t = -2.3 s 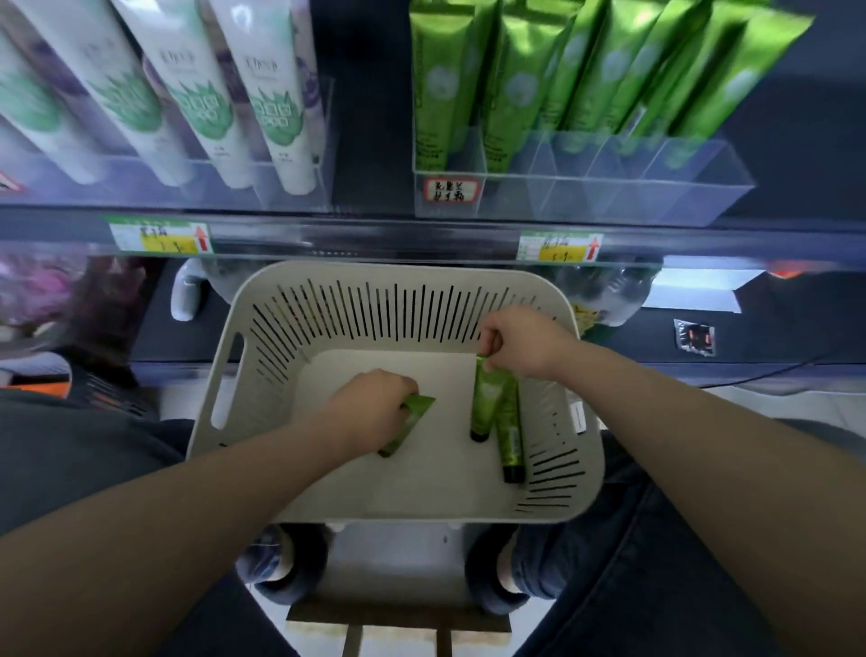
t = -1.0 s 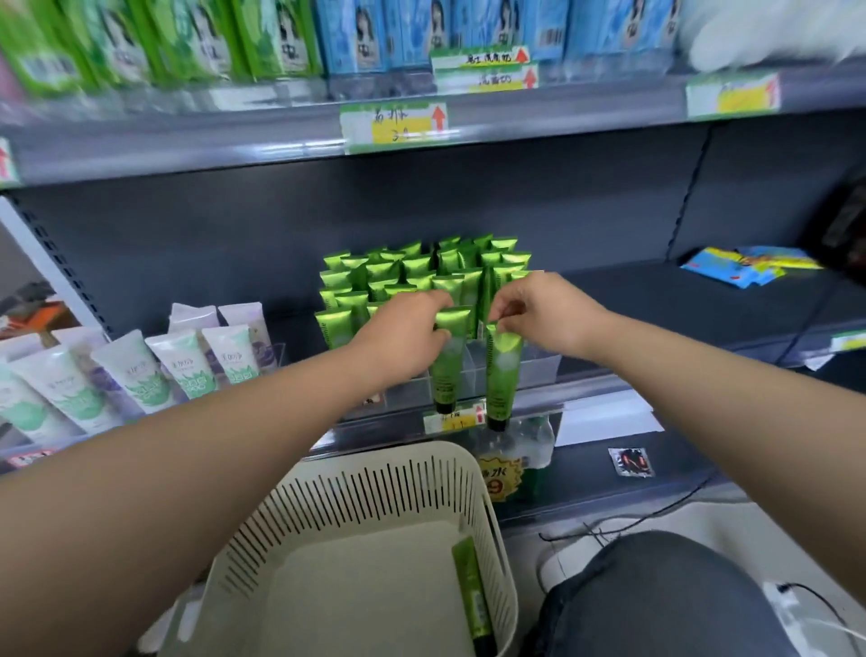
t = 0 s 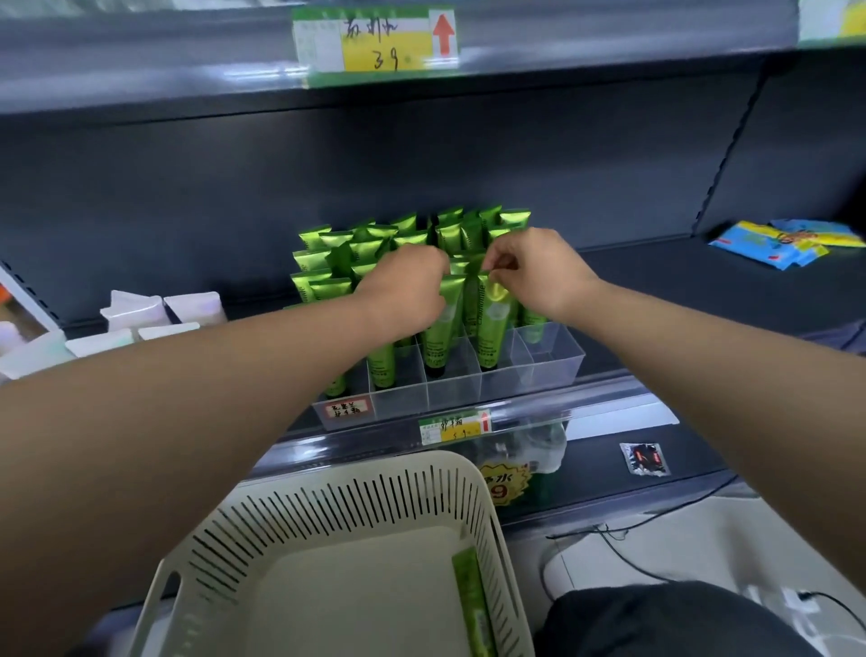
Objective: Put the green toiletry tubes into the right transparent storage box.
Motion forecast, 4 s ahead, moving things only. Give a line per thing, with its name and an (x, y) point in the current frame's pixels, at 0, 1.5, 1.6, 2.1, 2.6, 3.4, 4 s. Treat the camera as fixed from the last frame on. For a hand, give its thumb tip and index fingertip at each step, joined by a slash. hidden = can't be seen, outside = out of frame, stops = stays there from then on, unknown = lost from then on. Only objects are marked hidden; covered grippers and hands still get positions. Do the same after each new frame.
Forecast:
green tube with black cap: (474, 604) (474, 604) (474, 604) (474, 604) (474, 604) (475, 624) (480, 640)
left hand: (428, 296)/(437, 277) (423, 364)/(433, 303) (423, 384)/(433, 319) (412, 505)/(408, 456) (438, 579)/(420, 548) (463, 593)/(458, 587) (478, 606)/(474, 594)
right hand: (497, 271)/(486, 271) (483, 339)/(453, 295) (479, 364)/(444, 318) (459, 490)/(423, 463) (471, 544)/(437, 536) (466, 574)/(464, 572) (463, 569)/(468, 573)

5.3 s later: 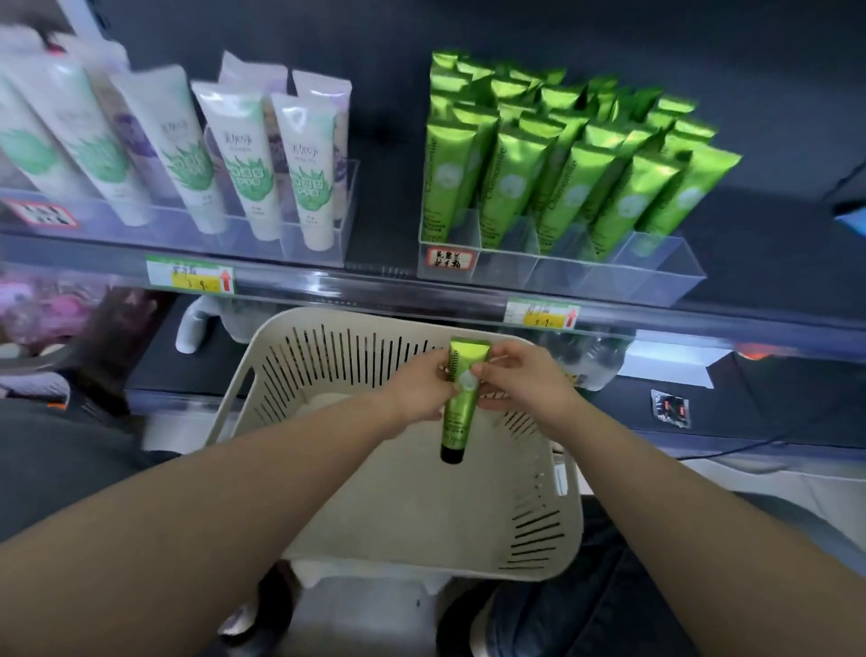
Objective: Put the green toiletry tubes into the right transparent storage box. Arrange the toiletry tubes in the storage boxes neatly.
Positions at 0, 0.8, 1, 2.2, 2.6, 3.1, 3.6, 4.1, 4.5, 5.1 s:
green tube with black cap: (461, 400) (672, 298) (727, 254) (699, 222) (687, 222) (700, 215) (700, 215) (700, 215) (700, 215) hidden
left hand: (461, 388)/(474, 373) (665, 267)/(660, 273) (724, 226)/(708, 230) (683, 208)/(677, 217) (673, 215)/(670, 210) (687, 226)/(688, 181) (631, 237)/(642, 165) (378, 229)/(379, 145) (141, 205)/(153, 118) outside
right hand: (472, 370)/(473, 366) (697, 260)/(719, 262) (758, 221)/(774, 215) (710, 210)/(728, 196) (696, 226)/(703, 210) (736, 221)/(764, 181) (663, 220)/(709, 145) (441, 238)/(476, 147) (216, 215)/(239, 115) (19, 33)/outside

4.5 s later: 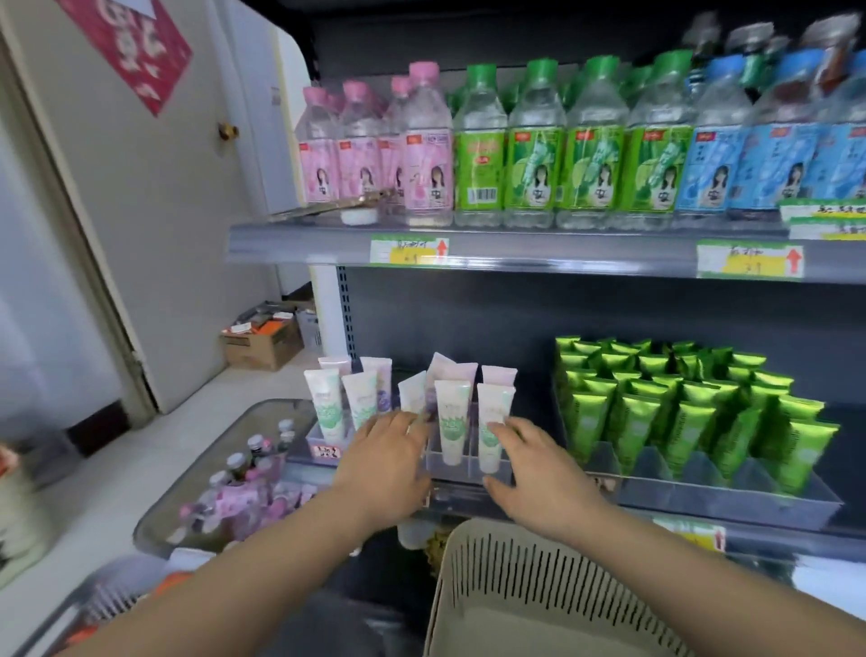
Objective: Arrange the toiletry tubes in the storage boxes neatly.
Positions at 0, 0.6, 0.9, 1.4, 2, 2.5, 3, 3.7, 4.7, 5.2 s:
white tube with green leaf print: (326, 405) (326, 405) (326, 405) (326, 405) (326, 405) (326, 405) (329, 403) (324, 396) (350, 384) (350, 384)
white tube with green leaf print: (361, 400) (361, 400) (361, 400) (361, 400) (361, 400) (361, 400) (362, 410) (362, 410) (364, 420) (364, 420)
left hand: (432, 464)/(435, 414) (334, 374)/(339, 347) (337, 358)/(342, 336) (342, 351)/(338, 361) (340, 351)/(349, 352) (336, 352)/(346, 346) (340, 365)/(339, 353) (325, 376)/(342, 361) (342, 354)/(364, 331) (445, 356)/(452, 339)
right hand: (480, 472)/(484, 413) (374, 375)/(373, 342) (368, 354)/(367, 338) (376, 365)/(371, 368) (375, 361)/(373, 363) (373, 360)/(377, 353) (359, 381)/(350, 380) (360, 386)/(363, 383) (374, 363)/(380, 356) (452, 361)/(443, 362)

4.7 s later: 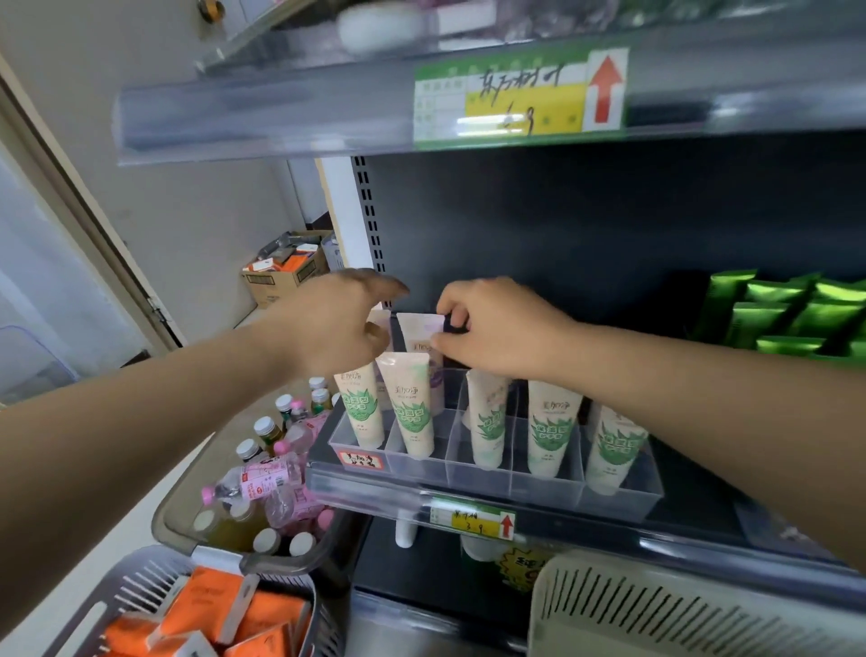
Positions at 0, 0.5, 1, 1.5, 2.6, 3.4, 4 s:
pale lilac tube: (501, 372) (515, 357) (511, 367) (505, 341) (488, 337) (501, 333) (501, 333)
pale lilac tube: (564, 344) (564, 347) (562, 350) (556, 345) (540, 345) (529, 331) (529, 331)
left hand: (376, 322)/(409, 280) (538, 314)/(546, 284) (531, 350)/(527, 326) (497, 336)/(503, 319) (481, 336)/(485, 320) (518, 373)/(503, 336) (477, 375)/(494, 348)
right hand: (430, 337)/(439, 321) (560, 327)/(542, 327) (561, 352)/(553, 350) (552, 345)/(556, 346) (546, 339)/(551, 344) (541, 376)/(522, 349) (557, 370)/(555, 380)

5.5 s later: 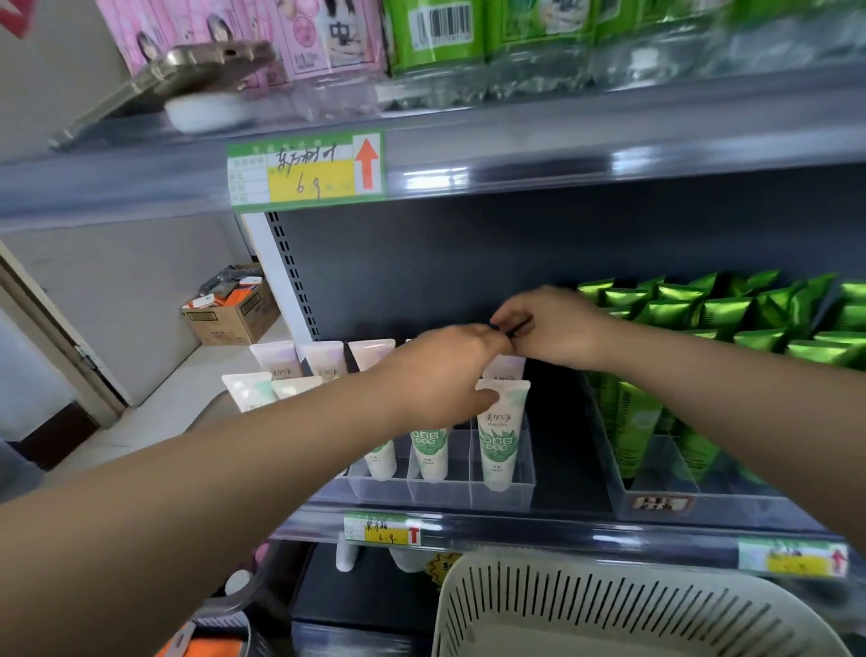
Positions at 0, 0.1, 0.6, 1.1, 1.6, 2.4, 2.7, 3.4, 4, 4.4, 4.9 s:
pale lilac tube: (505, 367) (505, 371) (504, 357) (486, 351) (488, 351) stops
left hand: (495, 389)/(509, 348) (499, 395)/(506, 362) (489, 391)/(507, 368) (479, 388)/(502, 364) (485, 387)/(503, 369) (574, 382)/(592, 325) (652, 393)/(661, 329) (640, 405)/(638, 369) (637, 404)/(628, 382) stops
right hand: (500, 349)/(489, 329) (498, 357)/(488, 342) (506, 356)/(498, 357) (493, 349)/(482, 349) (492, 351)/(484, 356) (600, 317)/(578, 297) (715, 342)/(692, 326) (725, 400)/(694, 369) (716, 394)/(689, 363) (716, 401)/(684, 357) (710, 407)/(681, 357)

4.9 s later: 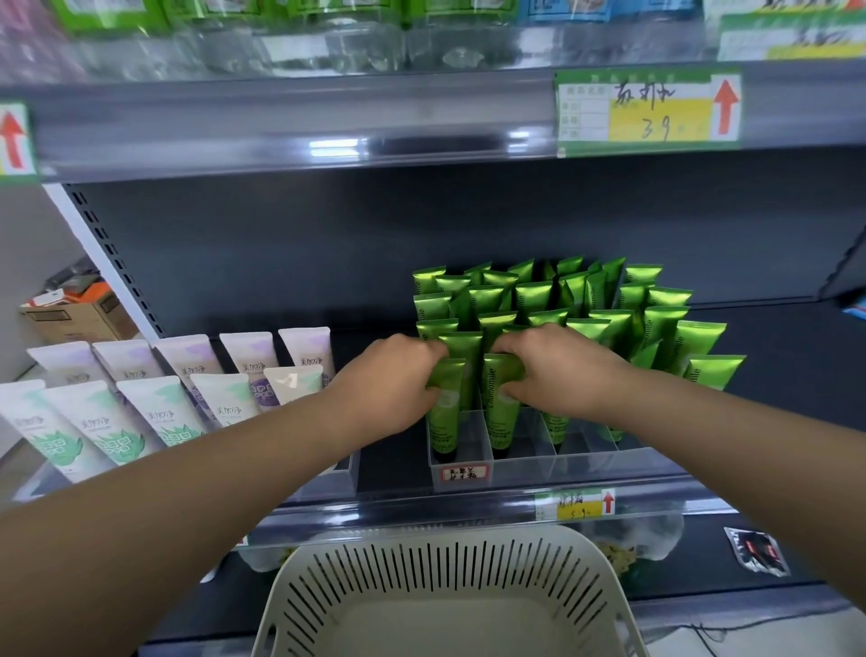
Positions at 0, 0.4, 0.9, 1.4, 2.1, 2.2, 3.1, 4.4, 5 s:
green tube with black cap: (463, 348) (463, 348) (451, 348) (451, 350) (438, 351) stops
left hand: (437, 385)/(437, 361) (424, 334)/(421, 329) (425, 330)/(431, 312) (429, 328)/(430, 318) (423, 321)/(432, 311) (424, 322)/(432, 312) (384, 312)/(400, 303) (418, 288)/(418, 290) (422, 283)/(423, 282)
right hand: (495, 382)/(480, 337) (472, 332)/(474, 315) (463, 337)/(449, 324) (457, 341)/(454, 335) (440, 344)/(439, 344) (440, 344)/(439, 344) (463, 303)/(456, 286) (452, 298)/(445, 300) (440, 301)/(431, 302)

